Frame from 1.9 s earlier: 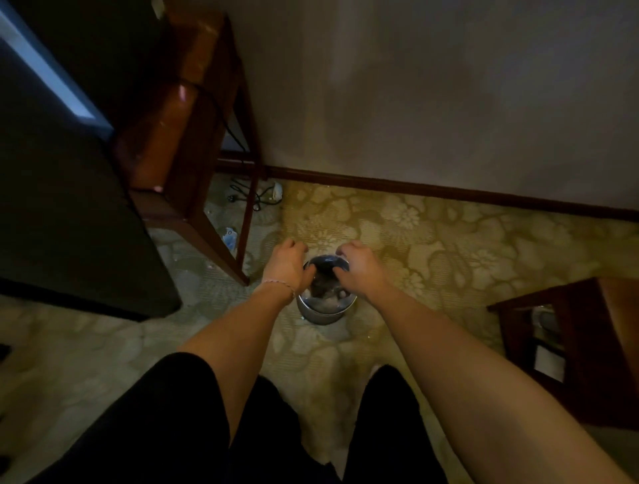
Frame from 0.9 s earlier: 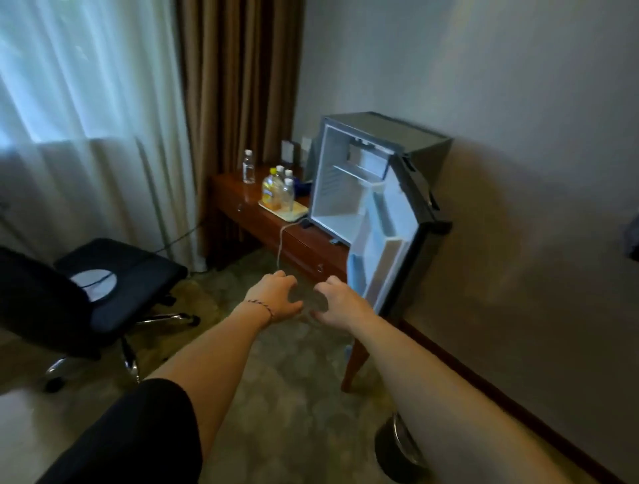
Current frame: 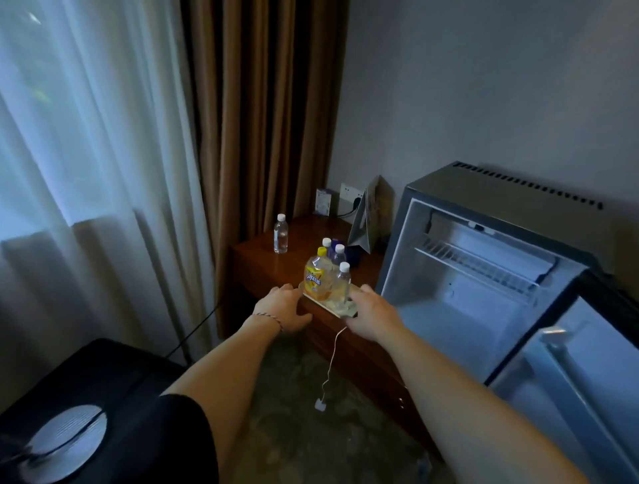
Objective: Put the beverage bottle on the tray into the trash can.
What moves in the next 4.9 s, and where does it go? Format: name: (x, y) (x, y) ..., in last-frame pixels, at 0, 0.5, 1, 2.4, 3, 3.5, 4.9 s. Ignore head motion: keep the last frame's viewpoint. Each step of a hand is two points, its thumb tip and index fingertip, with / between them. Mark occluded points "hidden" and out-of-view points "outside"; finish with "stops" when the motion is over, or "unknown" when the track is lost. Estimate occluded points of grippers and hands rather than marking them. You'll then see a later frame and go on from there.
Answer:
clear water bottle with white cap and label: (326, 248) (326, 248) (327, 250) (287, 284) outside outside outside
clear plastic bottle with white cap: (340, 285) (340, 285) (340, 281) (335, 320) outside outside outside
left hand: (315, 313)/(306, 297) (322, 238)/(319, 231) (329, 238)/(332, 233) (300, 265)/(305, 259) outside outside outside
right hand: (340, 316)/(345, 300) (337, 252)/(346, 247) (333, 259)/(342, 257) (332, 300)/(338, 296) outside outside outside

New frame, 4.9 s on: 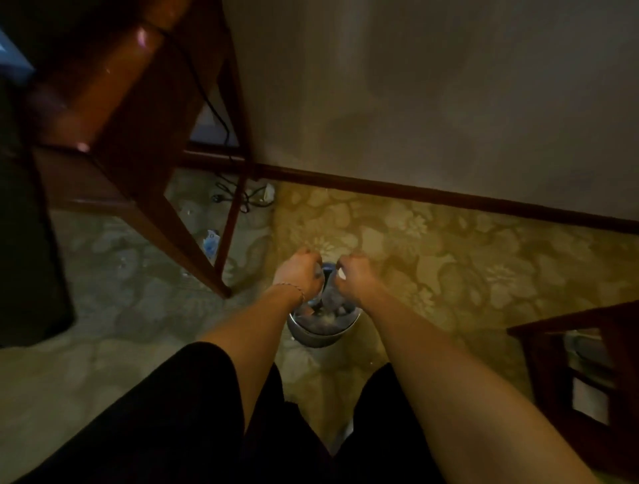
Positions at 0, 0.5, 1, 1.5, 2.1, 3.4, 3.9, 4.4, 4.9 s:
clear plastic bottle with white cap: (335, 294) (332, 309) (332, 297) stops
left hand: (319, 273)/(318, 263) (325, 291)/(323, 281) (319, 280)/(311, 260) (235, 270)/(205, 200) unknown
right hand: (336, 274)/(338, 268) (330, 299)/(333, 294) (340, 283)/(346, 268) (287, 287)/(314, 194) unknown

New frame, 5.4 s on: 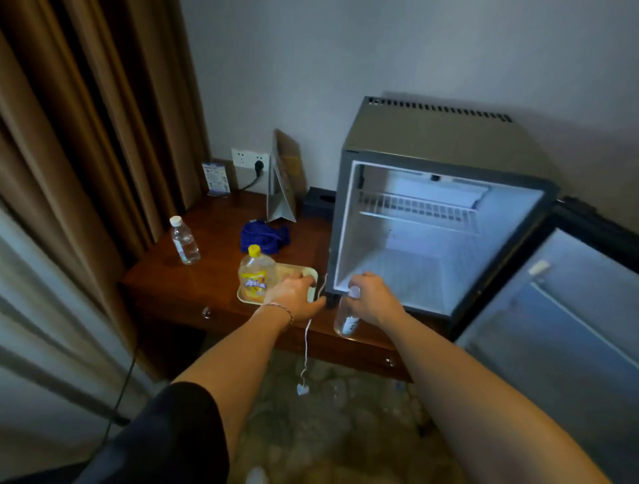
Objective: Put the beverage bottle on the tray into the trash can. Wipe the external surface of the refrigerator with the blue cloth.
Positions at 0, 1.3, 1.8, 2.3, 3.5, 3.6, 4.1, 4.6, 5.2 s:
clear water bottle with white cap and label: (348, 313) outside outside outside outside outside outside outside hidden
left hand: (325, 299)/(313, 284) outside outside outside outside/(608, 440) outside/(635, 443) outside outside outside
right hand: (344, 300)/(350, 294) outside outside outside outside outside outside outside outside

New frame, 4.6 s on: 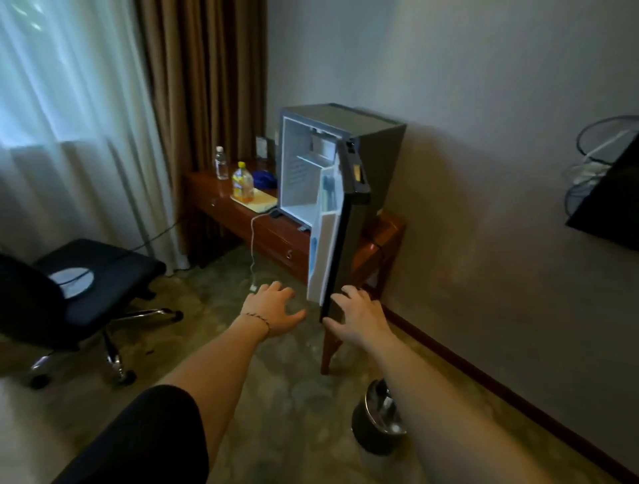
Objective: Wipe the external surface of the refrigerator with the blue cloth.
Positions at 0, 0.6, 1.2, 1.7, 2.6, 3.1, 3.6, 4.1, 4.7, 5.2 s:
blue cloth: (264, 180) (264, 180) (264, 180) (264, 180) (264, 177) (263, 187) (261, 165) (262, 145) (298, 191) (320, 276)
mini fridge door: (337, 225) (337, 225) (337, 225) (337, 225) (337, 225) (337, 225) (337, 225) (337, 225) (337, 225) (323, 215)
left hand: (308, 310)/(294, 293) (199, 230)/(193, 222) (215, 171)/(212, 168) (219, 141)/(216, 139) (244, 165)/(242, 164) (243, 171)/(242, 169) (241, 146)/(241, 142) (241, 123)/(245, 119) (276, 149)/(288, 144) (312, 176)/(339, 160)
right hand: (323, 316)/(332, 293) (215, 236)/(226, 221) (231, 171)/(239, 167) (235, 143)/(242, 142) (245, 167)/(255, 166) (249, 176)/(257, 176) (248, 151)/(256, 152) (243, 127)/(255, 127) (273, 155)/(288, 157) (292, 220)/(317, 223)

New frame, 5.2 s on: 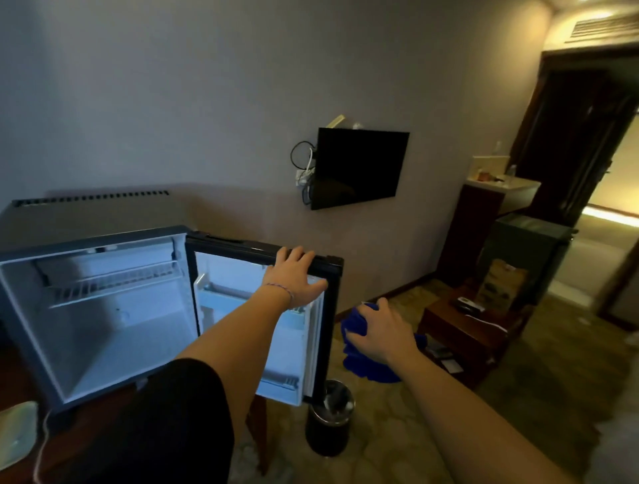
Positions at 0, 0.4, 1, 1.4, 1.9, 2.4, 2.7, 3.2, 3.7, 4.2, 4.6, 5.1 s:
blue cloth: (374, 346) (373, 343) (299, 326) (181, 320) (127, 267) (84, 228) (55, 241) (41, 239) (26, 215) (41, 231) (42, 233) (29, 223)
mini fridge door: (262, 319) (263, 319) (217, 357) (138, 363) (117, 325) (120, 309) (96, 290) stops
left hand: (325, 280)/(313, 251) (334, 280)/(323, 264) (238, 283)/(210, 310) (82, 302)/(85, 314) (13, 267)/(15, 273) outside outside outside/(1, 241) outside outside outside outside/(3, 245)
right hand: (346, 329)/(356, 311) (349, 324)/(358, 307) (267, 316)/(278, 292) (125, 318)/(143, 295) (61, 255)/(83, 245) (31, 211)/(44, 200) (3, 242)/outside (4, 233)/outside outside/(1, 215) outside outside outside

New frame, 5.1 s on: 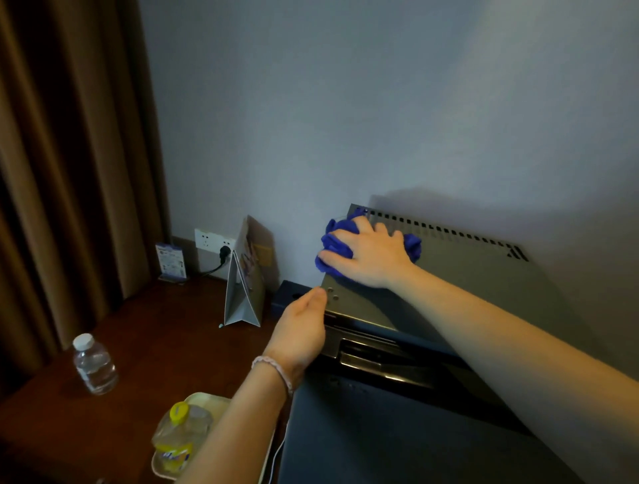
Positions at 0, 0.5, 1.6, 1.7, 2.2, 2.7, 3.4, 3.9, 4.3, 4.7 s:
blue cloth: (361, 247) (362, 280) (360, 259) (364, 242) (378, 286) (400, 269) (384, 229) (461, 292) (438, 227) (458, 252)
left hand: (325, 283)/(343, 293) (324, 315)/(332, 289) (324, 323)/(327, 291) (322, 327)/(328, 295) (325, 315)/(335, 294) (355, 271)/(347, 262) (349, 265)/(338, 246) (392, 265)/(379, 241) (404, 271)/(385, 240) (409, 268)/(387, 238)
right hand: (322, 252)/(330, 242) (318, 283)/(326, 266) (319, 260)/(329, 254) (326, 240)/(342, 245) (341, 293)/(347, 275) (368, 268)/(364, 250) (355, 233)/(359, 229) (424, 291)/(418, 271) (403, 219)/(411, 223) (421, 250)/(424, 241)

